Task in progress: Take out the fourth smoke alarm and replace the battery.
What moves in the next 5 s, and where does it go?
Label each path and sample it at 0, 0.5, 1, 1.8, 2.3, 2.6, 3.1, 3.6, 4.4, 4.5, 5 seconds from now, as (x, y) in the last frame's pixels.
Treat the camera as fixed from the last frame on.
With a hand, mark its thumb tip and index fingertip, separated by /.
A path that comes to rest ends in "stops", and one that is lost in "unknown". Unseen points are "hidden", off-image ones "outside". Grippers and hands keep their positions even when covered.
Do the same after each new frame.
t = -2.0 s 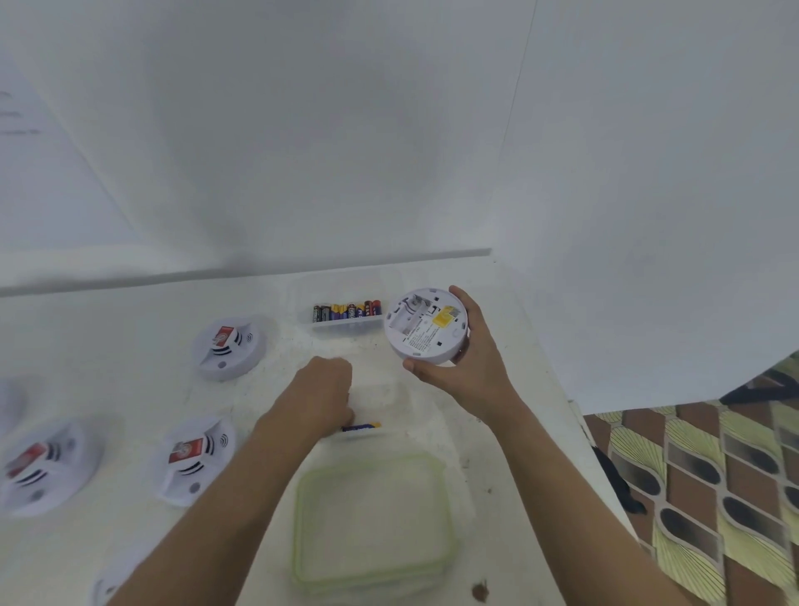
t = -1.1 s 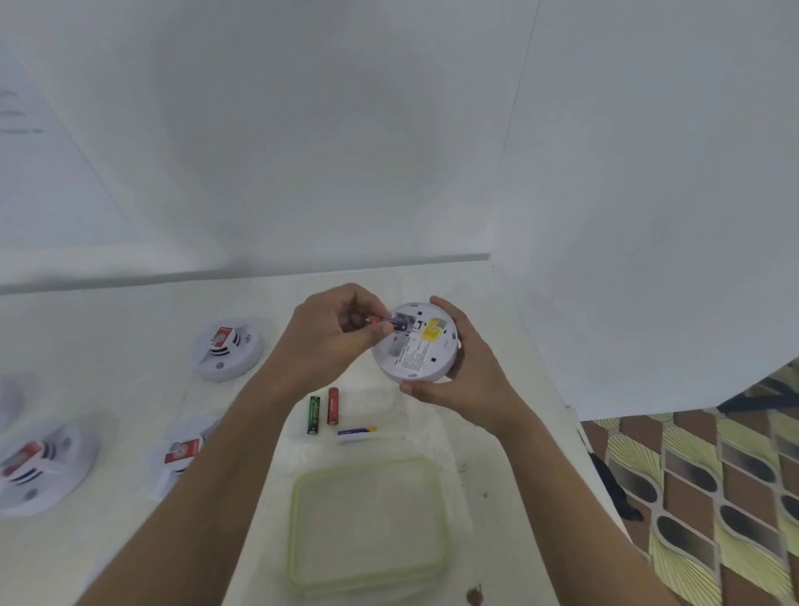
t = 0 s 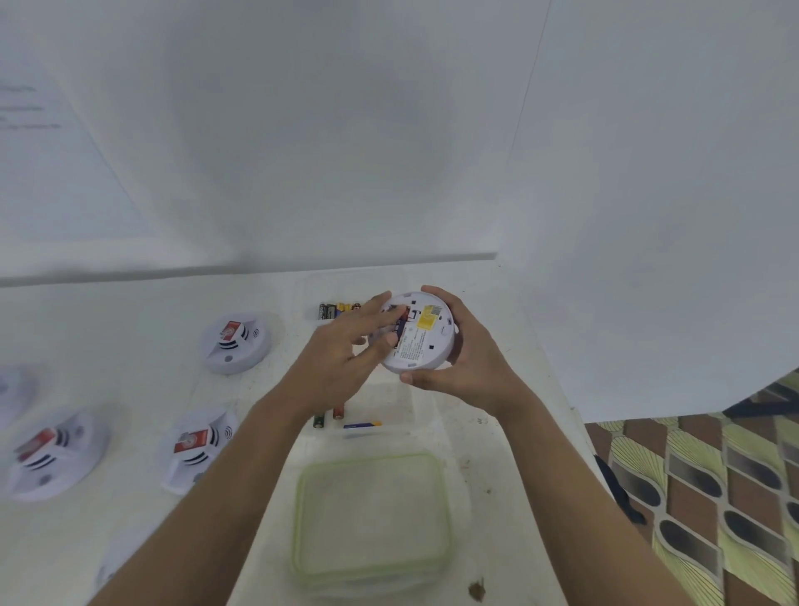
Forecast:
round white smoke alarm: (416, 332) (434, 324) (423, 331) (390, 333) (349, 365) (346, 383) (323, 442) (288, 531) outside outside outside
white mounting plate: (117, 560) (117, 560) (117, 560) (117, 560) (117, 560) (117, 560) (122, 593) outside outside outside outside
dark blue and red battery: (401, 322) (421, 318) (411, 324) (376, 326) (333, 364) (328, 382) (307, 437) (271, 529) hidden hidden hidden
blue and yellow battery: (362, 425) (360, 425) (361, 388) (355, 327) (311, 368) (303, 389) (287, 444) (247, 545) hidden hidden hidden
left hand: (393, 334)/(404, 308) (374, 421)/(378, 405) (364, 375)/(377, 371) (353, 338)/(357, 323) (319, 379)/(338, 358) (308, 394)/(331, 375) (223, 461)/(225, 450) outside/(144, 533) outside outside outside
right hand: (408, 376)/(424, 296) (419, 367)/(446, 292) (411, 375)/(436, 299) (380, 379)/(399, 296) (344, 419)/(354, 325) (334, 447)/(355, 332) (310, 512)/(340, 396) outside/(304, 477) outside/(209, 569) outside/(197, 579) outside/(145, 582)

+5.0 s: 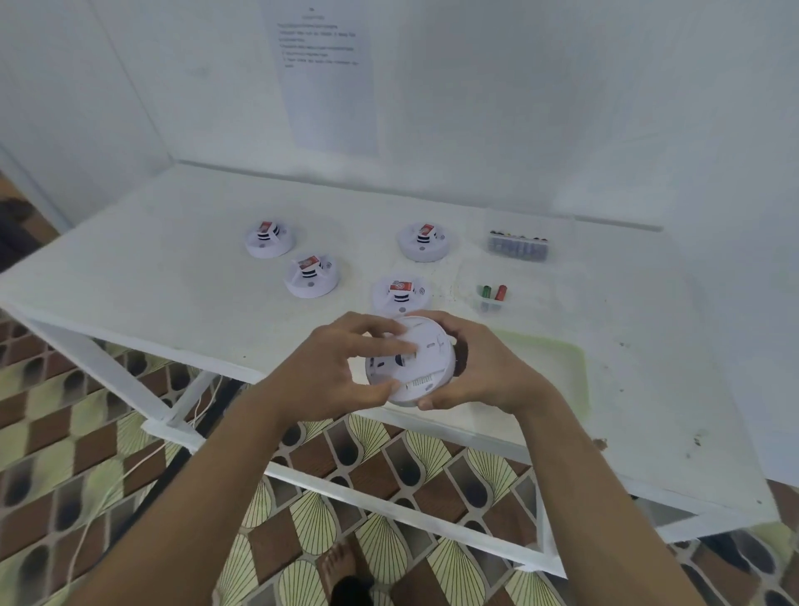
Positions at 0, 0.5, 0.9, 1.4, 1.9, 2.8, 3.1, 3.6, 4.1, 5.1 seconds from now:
round white smoke alarm: (412, 360) (362, 292) (303, 253) (270, 248) (246, 240) (217, 238) (223, 230) (256, 223) (301, 216) (325, 204)
white mounting plate: (407, 356) (358, 283) hidden hidden hidden hidden hidden hidden hidden hidden
left hand: (393, 383)/(414, 346) (349, 314)/(348, 286) (277, 237)/(294, 226) (283, 269)/(262, 221) (258, 257)/(242, 214) (226, 260)/(200, 212) (229, 250)/(211, 212) (261, 243)/(249, 206) (302, 233)/(286, 200) (324, 220)/(315, 193)
right hand: (419, 405)/(406, 322) (367, 281)/(367, 291) (331, 260)/(335, 237) (296, 255)/(304, 233) (276, 249)/(281, 228) (246, 243)/(258, 223) (257, 238)/(261, 212) (285, 227)/(286, 207) (321, 219)/(326, 204) (342, 208)/(351, 197)

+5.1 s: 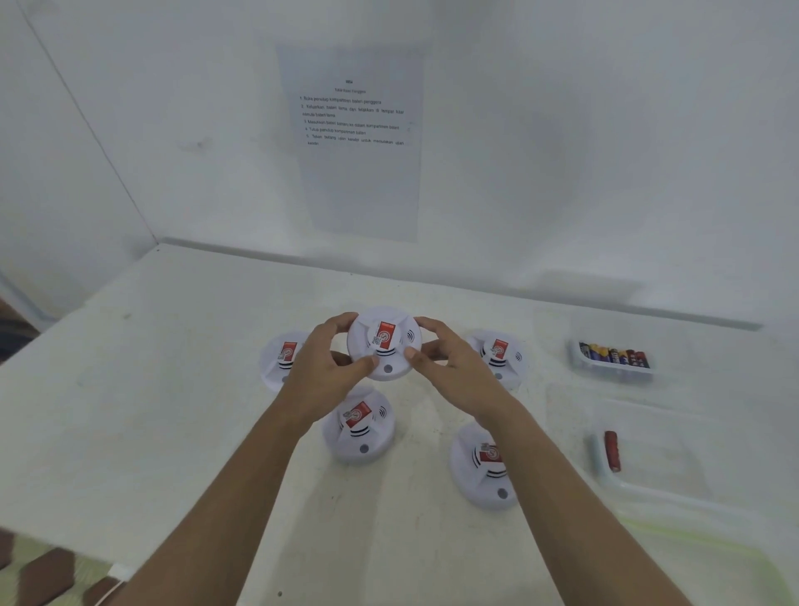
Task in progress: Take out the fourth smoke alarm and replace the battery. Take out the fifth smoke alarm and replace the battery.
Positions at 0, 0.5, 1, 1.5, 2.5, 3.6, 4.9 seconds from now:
round white smoke alarm: (287, 359) (287, 359) (287, 359) (287, 359) (287, 358) (353, 394) outside
left hand: (378, 357)/(360, 316) (378, 348)/(360, 307) (380, 339)/(360, 303) (372, 343)/(363, 342) (236, 416)/(219, 397) (318, 418)/(332, 404) outside/(586, 587)
right hand: (405, 344)/(410, 319) (406, 348)/(415, 315) (401, 341)/(410, 311) (394, 351)/(405, 343) (283, 393)/(291, 331) (322, 426)/(364, 357) outside/(632, 572)

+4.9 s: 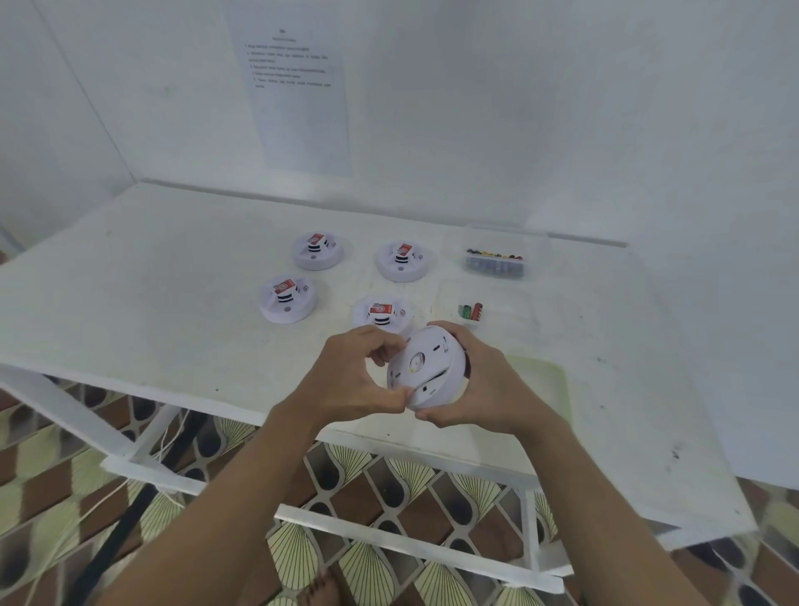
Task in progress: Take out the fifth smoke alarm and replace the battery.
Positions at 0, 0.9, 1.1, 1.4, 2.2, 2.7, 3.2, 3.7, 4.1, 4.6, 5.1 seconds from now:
round white smoke alarm: (428, 366) (417, 370) (418, 369) (422, 361) (416, 347) (441, 340) (443, 353) (479, 339) (507, 371) (500, 347) (494, 319)
white mounting plate: (417, 361) (404, 364) (405, 363) (412, 355) (384, 345) (351, 376) stops
red battery: hidden hidden hidden hidden (426, 339) (460, 332) (463, 342) (468, 317) (480, 370) (474, 351) (471, 322)
red battery: hidden hidden hidden hidden (417, 341) (449, 334) (452, 344) (472, 327) (493, 371) (485, 350) (482, 321)
left hand: (408, 392)/(405, 351) (400, 396)/(391, 355) (398, 397)/(393, 356) (410, 386)/(400, 336) (380, 370)/(377, 337) (352, 394)/(346, 359) (416, 330)/(423, 351) (476, 367)/(464, 356) (472, 354)/(470, 337) (467, 331)/(478, 329) (461, 306)/(480, 300)
right hand: (420, 415)/(425, 330) (409, 417)/(409, 334) (412, 411)/(410, 331) (419, 404)/(417, 327) (408, 392)/(411, 309) (428, 383)/(444, 313) (444, 394)/(441, 317) (505, 341)/(498, 317) (529, 332)/(512, 325) (495, 406)/(499, 307) (479, 362)/(502, 283)

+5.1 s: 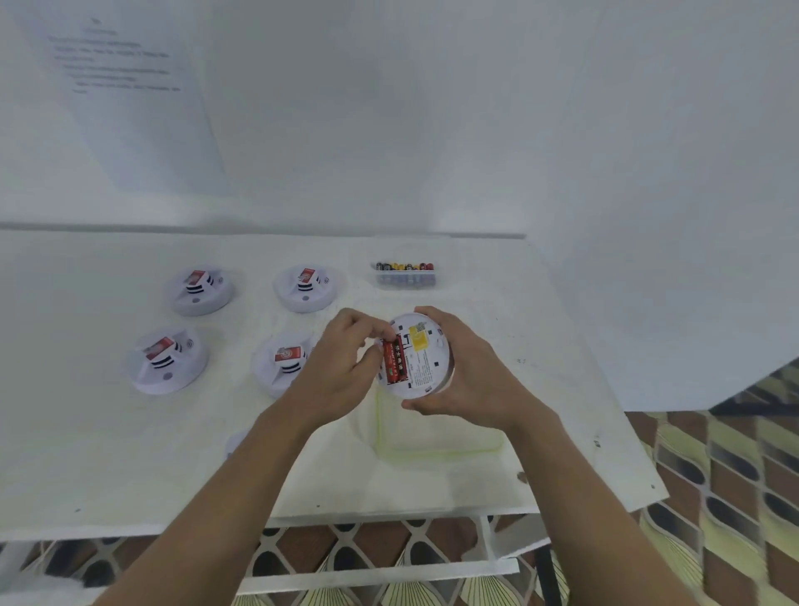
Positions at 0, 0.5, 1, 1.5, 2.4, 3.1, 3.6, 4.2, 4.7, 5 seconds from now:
round white smoke alarm: (413, 355) (412, 343) (453, 324) (486, 291) (498, 266) (506, 260) (509, 261) (502, 269) stops
red battery: (390, 360) (390, 336) (421, 308) (413, 327) (445, 268) hidden hidden hidden hidden hidden
red battery: (401, 357) (398, 343) (433, 323) (469, 286) (483, 259) (493, 258) (493, 260) (486, 270) (486, 263) (479, 253)
left hand: (376, 342)/(395, 334) (396, 344)/(381, 350) (419, 309)/(410, 295) (424, 326)/(413, 320) (444, 261)/(443, 260) (479, 273)/(488, 265) (478, 281)/(488, 270) (474, 278)/(485, 277) (480, 276)/(483, 271) (475, 265)/(471, 257)
right hand: (404, 404)/(415, 310) (400, 392)/(421, 303) (435, 364)/(466, 290) (465, 325)/(503, 262) (480, 294)/(512, 240) (489, 289)/(513, 236) (495, 290)/(511, 239) (487, 298)/(501, 248) stops

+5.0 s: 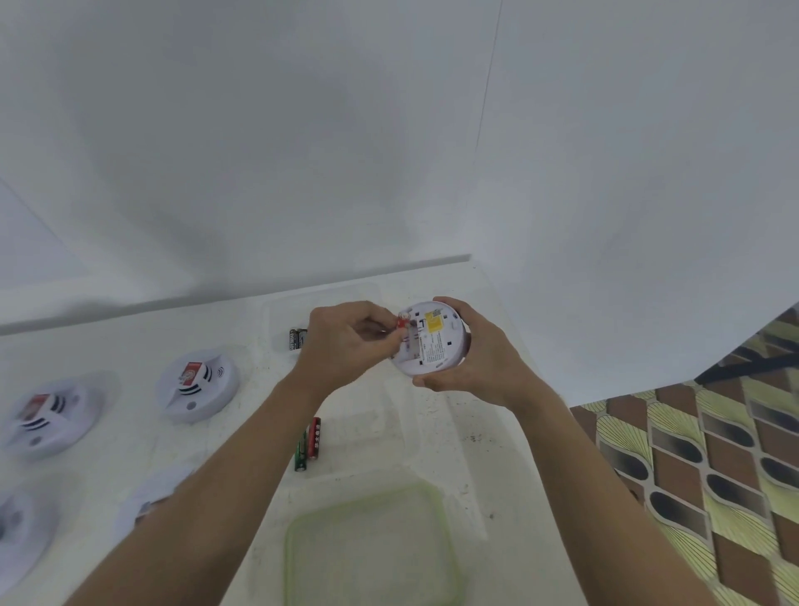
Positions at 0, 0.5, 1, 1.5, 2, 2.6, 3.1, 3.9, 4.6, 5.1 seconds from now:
round white smoke alarm: (429, 337) (442, 329) (427, 334) (385, 354) (392, 374) (387, 384) (372, 388) (374, 391) (376, 386) (393, 376)
red battery: (397, 322) (376, 316) (366, 328) stops
red and black battery: (313, 437) (313, 437) (313, 437) (313, 437) (324, 405) (340, 357) (350, 362) (366, 382) (368, 376) (383, 368)
left hand: (398, 333)/(392, 324) (377, 310)/(376, 300) (347, 301)/(351, 312) (325, 407)/(317, 416) (330, 439)/(323, 433) (320, 360)/(328, 340) (345, 376)/(333, 363) (352, 396)/(354, 366) (320, 425)/(314, 406) (291, 433)/(317, 421)
right hand: (417, 383)/(427, 307) (427, 373)/(446, 298) (415, 378)/(434, 302) (369, 402)/(398, 316) (370, 421)/(405, 334) (370, 434)/(395, 344) (362, 444)/(378, 344) (362, 447)/(376, 350) (358, 438)/(385, 344) (376, 429)/(402, 338)

